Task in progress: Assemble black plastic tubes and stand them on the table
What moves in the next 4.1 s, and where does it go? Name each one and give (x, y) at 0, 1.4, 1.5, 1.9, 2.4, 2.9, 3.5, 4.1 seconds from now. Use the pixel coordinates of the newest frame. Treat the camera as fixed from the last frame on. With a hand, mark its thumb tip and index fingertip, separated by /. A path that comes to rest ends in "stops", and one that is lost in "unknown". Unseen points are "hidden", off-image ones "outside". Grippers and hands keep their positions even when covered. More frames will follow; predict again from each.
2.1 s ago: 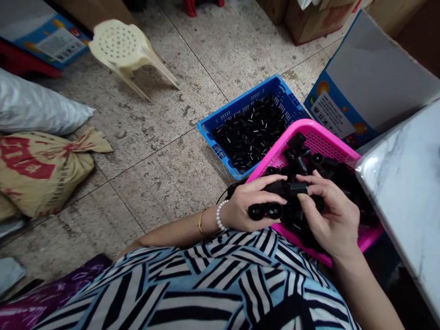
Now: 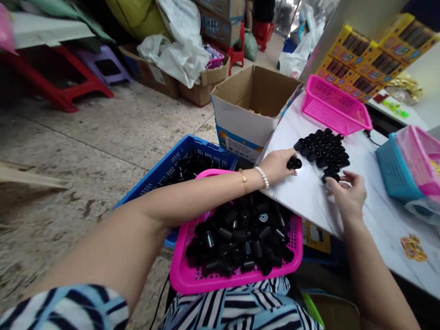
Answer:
bunch of black plastic tubes: hidden hidden (206, 241) (217, 247) (151, 257) (168, 240) (175, 238) (178, 265)
left hand: (295, 174)/(295, 162) (226, 212)/(221, 210) (205, 242)/(204, 238) (223, 258)/(222, 231) (152, 269)/(163, 244) (183, 236)/(176, 227) (193, 239)/(185, 223) (185, 284)/(181, 253)

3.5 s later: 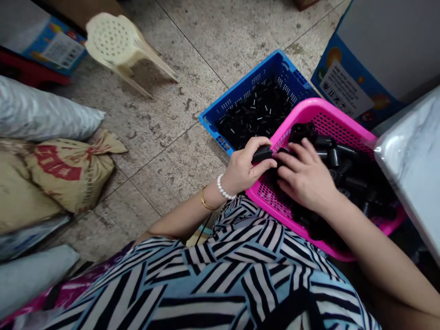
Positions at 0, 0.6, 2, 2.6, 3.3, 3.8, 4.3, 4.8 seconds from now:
bunch of black plastic tubes: (262, 155) (268, 181) (266, 181) (270, 193) (258, 209) (268, 194) (248, 175) (254, 180)
black plastic tube: hidden hidden (284, 160) (292, 192) hidden hidden hidden hidden
left hand: (278, 166)/(273, 146) (273, 201)/(269, 171) (276, 195)/(274, 171) (285, 211)/(284, 185) (270, 215)/(269, 218) (283, 206)/(283, 181) (262, 188)/(258, 166) (271, 192)/(269, 175)
right hand: (281, 178)/(279, 174) (272, 171)/(270, 167) (290, 163)/(279, 163) (304, 190)/(293, 178) (292, 177)/(282, 164) (280, 183)/(285, 175) (298, 175)/(295, 171) (265, 181)/(264, 181)

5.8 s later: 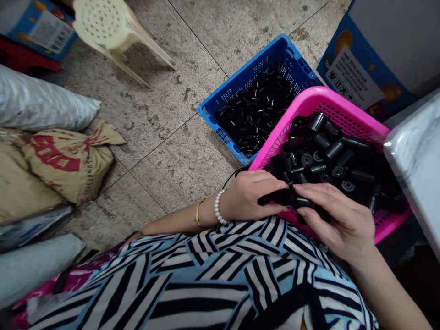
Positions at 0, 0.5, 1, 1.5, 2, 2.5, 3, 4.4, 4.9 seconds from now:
bunch of black plastic tubes: (275, 197) (274, 206) (257, 183) (263, 196) (263, 200) (253, 188) (254, 186) (253, 170) (256, 171)
left hand: (288, 208)/(289, 191) (291, 216)/(280, 201) (274, 192)/(274, 172) (283, 219)/(281, 182) (274, 214)/(284, 195) (270, 204)/(269, 179) (270, 203)/(271, 178) (271, 180)/(264, 157) (271, 180)/(267, 155)
right hand: (300, 211)/(294, 190) (285, 219)/(284, 189) (287, 167)/(291, 155) (287, 209)/(289, 198) (324, 181)/(323, 169) (284, 185)/(282, 167) (300, 172)/(299, 164) unknown

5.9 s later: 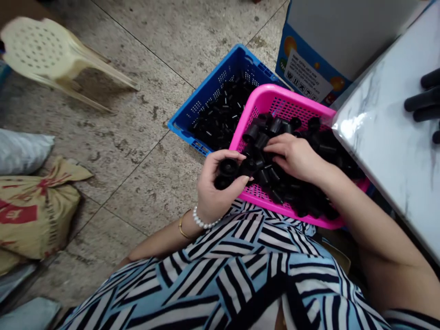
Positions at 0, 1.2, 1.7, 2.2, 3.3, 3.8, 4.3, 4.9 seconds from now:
bunch of black plastic tubes: (229, 172) (243, 180) (251, 195) (227, 185) (227, 182) hidden hidden (231, 180)
black plastic tube: hidden (272, 176) (278, 194) hidden hidden hidden hidden hidden
left hand: (247, 177)/(237, 157) (259, 188)/(254, 167) (261, 203)/(267, 185) (246, 196)/(238, 173) (246, 190)/(237, 167) unknown
right hand: (274, 155)/(261, 153) (272, 182)/(272, 172) (281, 200)/(282, 175) (310, 187)/(322, 163) (280, 171)/(284, 159) (313, 218)/(322, 195) (277, 196)/(272, 177) (260, 189)/(263, 181)

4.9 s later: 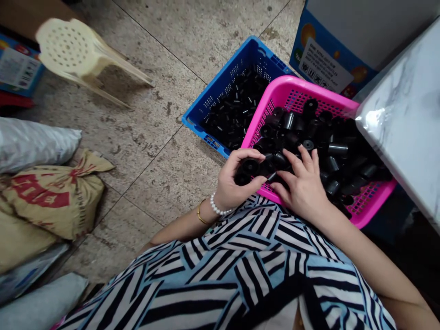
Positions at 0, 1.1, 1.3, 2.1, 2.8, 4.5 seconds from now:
bunch of black plastic tubes: (248, 171) (260, 169) (264, 170) (425, 71) outside hidden
black plastic tube: hidden (277, 178) (276, 184) outside outside hidden
left hand: (265, 180)/(259, 157) (273, 179)/(276, 159) (282, 176)/(283, 162) (439, 87)/(436, 76) outside (415, 154)/(377, 145)
right hand: (274, 183)/(276, 175) (271, 194)/(270, 171) (273, 194)/(280, 181) outside outside (379, 198)/(389, 187)

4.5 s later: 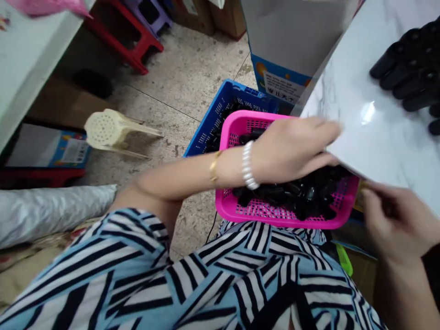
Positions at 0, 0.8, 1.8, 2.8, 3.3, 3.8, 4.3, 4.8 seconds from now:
black plastic tube: hidden (249, 181) (264, 193) (261, 204) (259, 201) (258, 203) (251, 203) (266, 190)
black plastic tube: hidden hidden (291, 185) (273, 200) (272, 199) (267, 200) hidden hidden
left hand: (336, 159)/(314, 154) (243, 183)/(250, 172) (261, 198)/(263, 187) (264, 211)/(271, 199) (262, 210)/(270, 194) (262, 209)/(269, 195) (258, 209)/(251, 211) (262, 189)/(265, 182)
right hand: (349, 200)/(351, 188) (262, 183)/(271, 181) (292, 193)/(295, 176) (275, 207)/(271, 191) (274, 207)/(272, 189) (271, 209)/(266, 190) (279, 183)/(281, 181) (287, 189)/(294, 176)

